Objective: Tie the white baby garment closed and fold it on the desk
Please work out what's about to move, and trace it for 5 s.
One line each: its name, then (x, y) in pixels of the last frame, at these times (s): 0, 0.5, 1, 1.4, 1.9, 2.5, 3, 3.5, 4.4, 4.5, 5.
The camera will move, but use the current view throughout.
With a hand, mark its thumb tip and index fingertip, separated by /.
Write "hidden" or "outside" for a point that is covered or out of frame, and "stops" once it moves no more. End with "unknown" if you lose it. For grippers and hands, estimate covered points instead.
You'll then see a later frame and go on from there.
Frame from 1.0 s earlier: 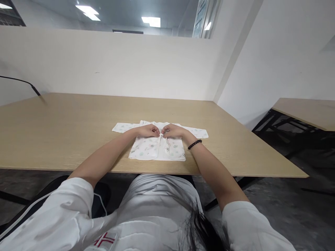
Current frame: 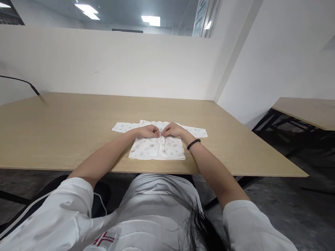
left hand: (159, 139)/(157, 139) (159, 137)/(155, 138) (158, 137)/(153, 136) (157, 148)/(159, 147) (158, 149)/(158, 152) (158, 149)/(159, 154) (159, 149)/(159, 153) (160, 149)/(162, 154) (160, 152)/(161, 153) (160, 152)/(161, 153) (160, 160)/(159, 148)
right hand: (163, 137)/(163, 137) (161, 137)/(162, 138) (162, 134)/(162, 134) (164, 145)/(164, 145) (164, 154)/(163, 151) (165, 155)/(161, 154) (164, 151)/(163, 153) (164, 152)/(164, 157) (164, 151)/(165, 154) (164, 151)/(165, 153) (165, 160)/(165, 148)

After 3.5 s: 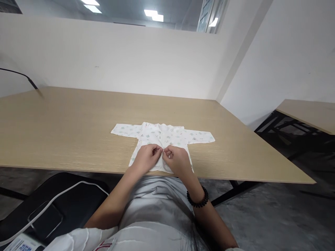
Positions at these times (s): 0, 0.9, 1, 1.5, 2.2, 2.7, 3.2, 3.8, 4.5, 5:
white patterned baby garment: (162, 144) (162, 144) (163, 144) (162, 147) (162, 150) (162, 150) (162, 149) (161, 148) (161, 130) (163, 143)
left hand: (162, 150)/(163, 155) (162, 154)/(162, 154) (162, 154)/(162, 154) (161, 161)/(160, 149) (156, 140)/(163, 139) (154, 142)/(162, 136) (154, 141)/(160, 139) (142, 132)/(139, 131) (119, 111)/(119, 113) (106, 153)/(108, 147)
right hand: (165, 153)/(165, 158) (166, 153)/(166, 155) (166, 152)/(166, 155) (166, 162)/(166, 149) (168, 143)/(162, 139) (168, 142)/(162, 137) (169, 142)/(161, 139) (189, 131)/(189, 132) (208, 114)/(206, 118) (214, 161)/(211, 158)

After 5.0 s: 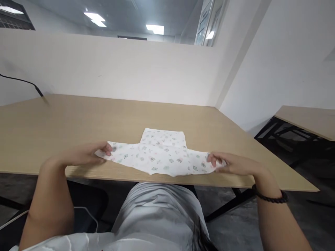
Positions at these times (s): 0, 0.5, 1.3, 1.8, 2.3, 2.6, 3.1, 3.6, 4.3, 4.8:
white patterned baby garment: (163, 149) (164, 151) (166, 151) (164, 158) (166, 171) (165, 154) stops
left hand: (107, 159)/(109, 153) (110, 147)/(106, 147) (165, 173)/(164, 148) (145, 197)/(154, 168) (139, 175)/(143, 173) (147, 151)/(139, 141) (142, 157)/(142, 145) (173, 184)/(169, 157) (157, 181)/(154, 155) (148, 176)/(146, 151)
right hand: (215, 168)/(211, 164) (223, 153)/(224, 157) (192, 157)/(191, 146) (184, 201)/(176, 166) (200, 176)/(195, 175) (189, 156)/(192, 149) (188, 158)/(187, 154) (174, 162)/(179, 150) (185, 163)/(187, 153) (187, 168)/(187, 153)

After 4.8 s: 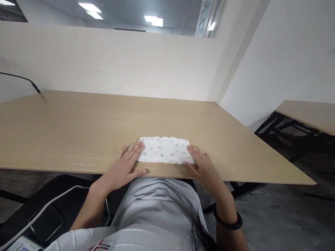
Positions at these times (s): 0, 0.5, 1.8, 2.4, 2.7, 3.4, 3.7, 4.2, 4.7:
white patterned baby garment: (164, 150) (166, 155) (159, 236) (157, 220) (157, 213) (155, 208) (154, 208) (157, 204) (162, 194)
left hand: (147, 171)/(145, 146) (154, 162)/(151, 144) (158, 224)/(164, 229) (157, 198)/(148, 203) (157, 189)/(147, 195) (157, 181)/(148, 187) (159, 183)/(151, 189) (148, 172)/(141, 179) (153, 180)/(148, 184)
right hand: (186, 163)/(186, 149) (180, 157)/(183, 145) (175, 235)/(164, 227) (172, 199)/(171, 203) (171, 187)/(169, 192) (170, 181)/(167, 184) (165, 183)/(163, 184) (185, 180)/(183, 183) (187, 167)/(186, 168)

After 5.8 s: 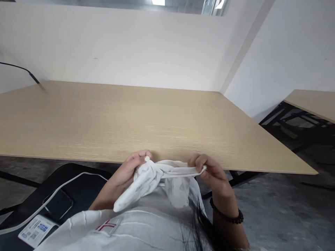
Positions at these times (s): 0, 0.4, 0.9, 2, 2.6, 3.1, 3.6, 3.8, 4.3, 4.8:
white patterned baby garment: (159, 176) (162, 184) (167, 188) (161, 192) (162, 192) (163, 191) (162, 191) (165, 189) (169, 199) (169, 199)
left hand: (151, 163)/(149, 163) (147, 161)/(146, 165) (167, 174)/(166, 181) (166, 170)/(169, 167) (167, 173)/(168, 164) (170, 168)/(166, 165) (161, 163)/(157, 158) (145, 170)/(144, 169) (140, 175)/(153, 169) (154, 188)/(152, 191)
right hand: (201, 172)/(200, 175) (201, 156)/(200, 160) (187, 156)/(189, 150) (172, 176)/(165, 184) (175, 174)/(166, 183) (174, 168)/(174, 172) (181, 170)/(180, 174) (206, 182)/(204, 187) (194, 167)/(189, 168) (186, 196)/(185, 199)

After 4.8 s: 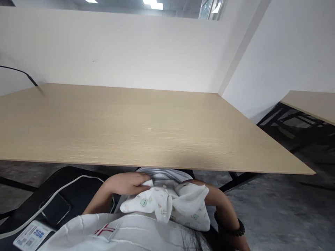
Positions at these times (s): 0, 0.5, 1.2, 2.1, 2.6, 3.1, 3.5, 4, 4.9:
white patterned baby garment: (167, 202) (170, 192) (169, 132) (163, 135) stops
left hand: (153, 191)/(151, 194) (140, 189)/(140, 181) (140, 110)/(132, 113) (161, 126)/(160, 127) (164, 123)/(161, 126) (164, 124)/(162, 124) (163, 124)/(162, 123) (165, 122)/(162, 124) (164, 126)/(162, 121)
right hand: (185, 198)/(184, 202) (202, 175)/(207, 174) (191, 104)/(197, 111) (170, 129)/(173, 129) (165, 123)/(166, 125) (165, 123)/(166, 123) (165, 123)/(165, 124) (165, 124)/(164, 124) (165, 126)/(165, 125)

